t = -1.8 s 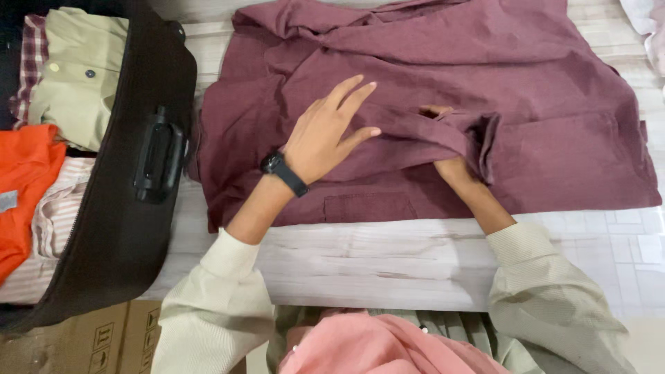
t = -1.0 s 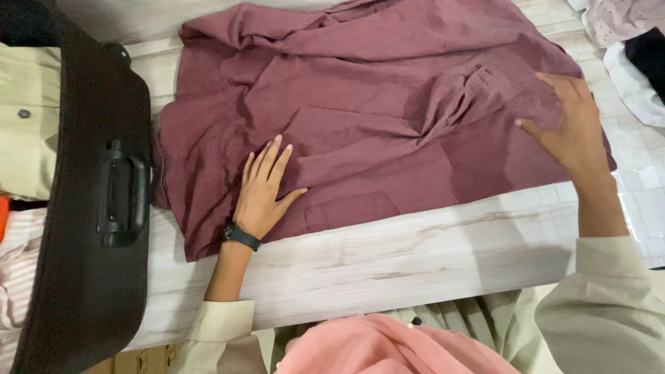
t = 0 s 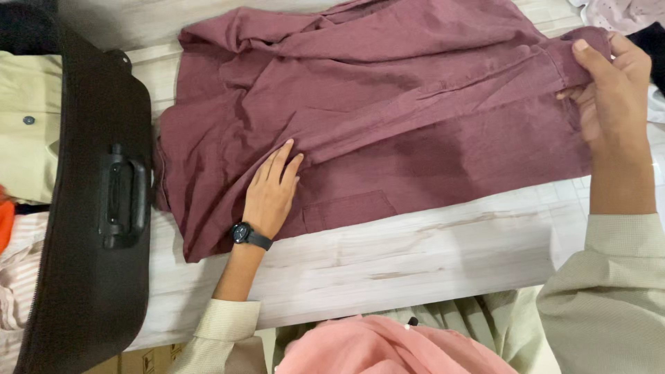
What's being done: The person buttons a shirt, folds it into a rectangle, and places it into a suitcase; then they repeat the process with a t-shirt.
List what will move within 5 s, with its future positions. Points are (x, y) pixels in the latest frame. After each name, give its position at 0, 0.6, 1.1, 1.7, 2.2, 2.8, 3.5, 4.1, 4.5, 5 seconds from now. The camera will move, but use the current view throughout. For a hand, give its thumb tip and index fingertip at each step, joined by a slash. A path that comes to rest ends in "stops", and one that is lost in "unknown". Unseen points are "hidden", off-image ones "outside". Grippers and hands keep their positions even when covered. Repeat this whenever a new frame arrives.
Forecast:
maroon button-up shirt: (374, 119) (385, 116) (380, 127) (394, 122) (385, 125) (382, 147) (376, 146) (366, 132) (377, 152) (382, 162)
left hand: (299, 180)/(299, 155) (294, 193)/(299, 186) (322, 218)/(329, 212) (241, 244)/(259, 232) (341, 169)/(338, 129) (345, 187)/(338, 145) (233, 79)/(203, 48) (167, 42)/(158, 27) (198, 144)/(193, 129) (218, 151)/(197, 138)
right hand: (581, 41)/(576, 42) (600, 108)/(605, 110) (565, 133)/(577, 101) (456, 150)/(466, 121) (464, 124)/(476, 97) (481, 153)/(495, 117) (481, 35)/(486, 9) (504, 1)/outside (581, 85)/(580, 75) (589, 109)/(578, 102)

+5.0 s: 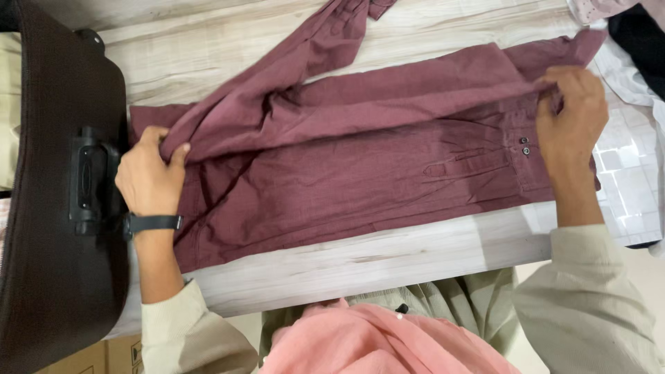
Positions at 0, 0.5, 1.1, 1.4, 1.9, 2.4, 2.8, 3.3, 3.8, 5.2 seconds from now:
maroon button-up shirt: (359, 156) (352, 160) (355, 160) (348, 161) (375, 156) (358, 153) (369, 155) (368, 149) (374, 158) (343, 167)
left hand: (191, 147)/(169, 134) (334, 129)/(342, 108) (346, 139)/(339, 116) (337, 147)/(327, 142) (197, 150)/(169, 123) (156, 176)/(154, 168) (215, 139)/(204, 125) (231, 110)/(225, 105) (245, 135)/(251, 146) (447, 178)/(439, 123)
right hand: (552, 101)/(542, 95) (548, 63)/(557, 53) (502, 97)/(510, 99) (503, 102)/(521, 113) (376, 90)/(376, 74) (354, 38)/(338, 31) (376, 41)/(368, 29) outside outside (528, 115)/(557, 122)

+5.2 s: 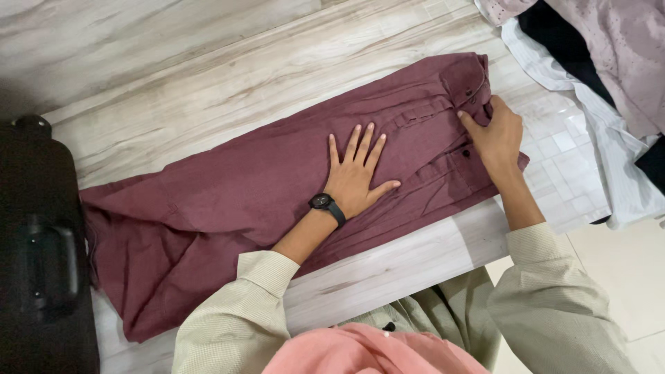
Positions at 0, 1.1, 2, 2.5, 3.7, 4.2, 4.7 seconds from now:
maroon button-up shirt: (301, 192) (273, 203) (256, 217) (250, 214) (255, 218) (316, 197) (303, 200)
left hand: (399, 185)/(381, 135) (189, 212)/(218, 201) (131, 230)/(121, 215) (100, 163)/(103, 160) (266, 215)/(230, 185) (358, 189)/(338, 159) (210, 210)/(208, 186)
right hand: (459, 113)/(486, 115) (216, 266)/(189, 214) (224, 246)/(196, 216) (224, 248)/(201, 219) (347, 179)/(367, 146) (370, 185)/(373, 151) (265, 244)/(275, 179)

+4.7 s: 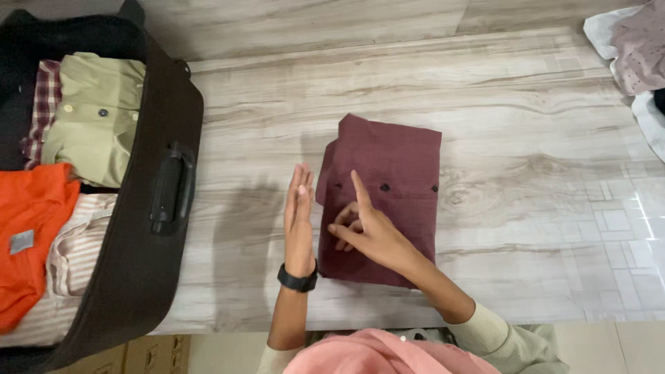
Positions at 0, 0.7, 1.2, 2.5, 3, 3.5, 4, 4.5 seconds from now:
maroon button-up shirt: (381, 203) (340, 193) (338, 195) (307, 197) outside (1, 132) (41, 120) (54, 116)
left hand: (304, 186)/(302, 164) (333, 189)/(344, 157) (298, 262)/(302, 211) (244, 196)/(232, 178) outside outside (116, 155)/(53, 115) (104, 134)/(77, 100)
right hand: (336, 232)/(359, 175) (382, 183)/(386, 153) (425, 212)/(405, 182) (378, 174)/(374, 166) (144, 65)/(143, 51) (17, 38)/(35, 26) (135, 91)/(118, 71) (139, 95)/(88, 65)

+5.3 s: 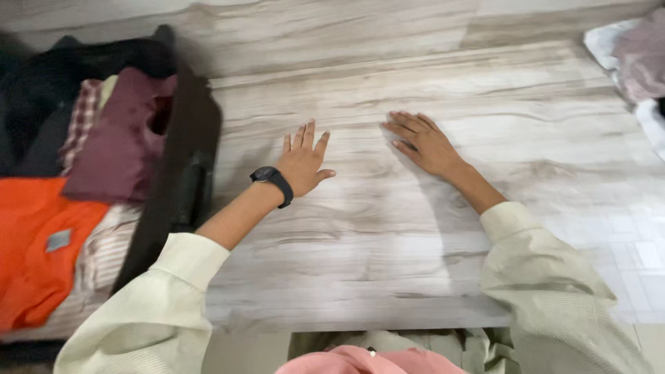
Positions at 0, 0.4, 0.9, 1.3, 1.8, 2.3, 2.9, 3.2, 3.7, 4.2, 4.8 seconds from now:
pale pink eyelet t-shirt: (642, 57) (642, 57) outside outside (516, 91) (417, 132) (302, 124) (283, 129) (365, 138) (415, 173) (345, 142)
black garment: hidden outside outside outside outside (601, 108) (521, 93) (534, 84) (610, 78) (569, 58) (569, 58)
left hand: (334, 171)/(326, 131) (486, 161)/(474, 118) (520, 155)/(518, 116) (515, 152)/(510, 117) (374, 163)/(376, 136) (359, 147)/(342, 111) (236, 124)/(233, 122) (279, 140)/(239, 115) (378, 169)/(354, 140) (359, 167)/(365, 144) (259, 165)/(241, 153)
right hand: (392, 148)/(382, 126) (497, 144)/(494, 120) outside outside (424, 148)/(422, 138) (374, 221)/(372, 215) (395, 122)/(394, 96) (349, 171)/(340, 122) (590, 103)/(598, 94) (443, 179)/(428, 153) (501, 87)/(498, 83)

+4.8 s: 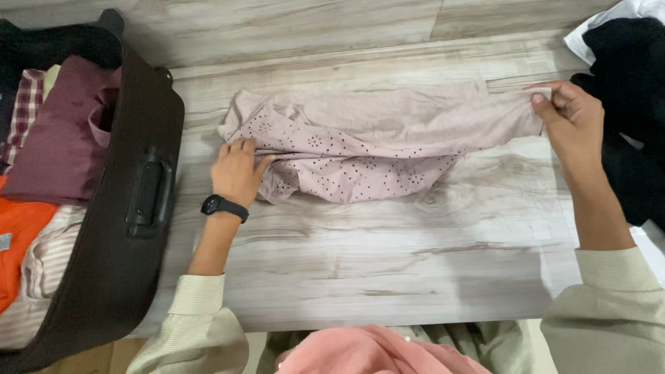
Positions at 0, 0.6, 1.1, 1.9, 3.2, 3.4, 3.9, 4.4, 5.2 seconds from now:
pale pink eyelet t-shirt: (364, 145) (414, 150) (367, 43) (370, 150) (393, 158) (393, 157) (363, 158) (342, 177) (370, 177)
left hand: (269, 160)/(251, 147) (247, 140)/(254, 120) (207, 1)/outside (271, 200)/(276, 191) (256, 179)/(243, 173) (274, 203)/(261, 189) (203, 194)/(204, 185) (194, 293)/(203, 285) (214, 195)/(209, 192)
right hand: (532, 99)/(530, 95) (633, 95)/(612, 94) outside (555, 178)/(540, 174) (367, 162)/(369, 150) (309, 226)/(315, 205) (333, 213)/(320, 191) (313, 291)/(312, 281) (396, 110)/(401, 87)

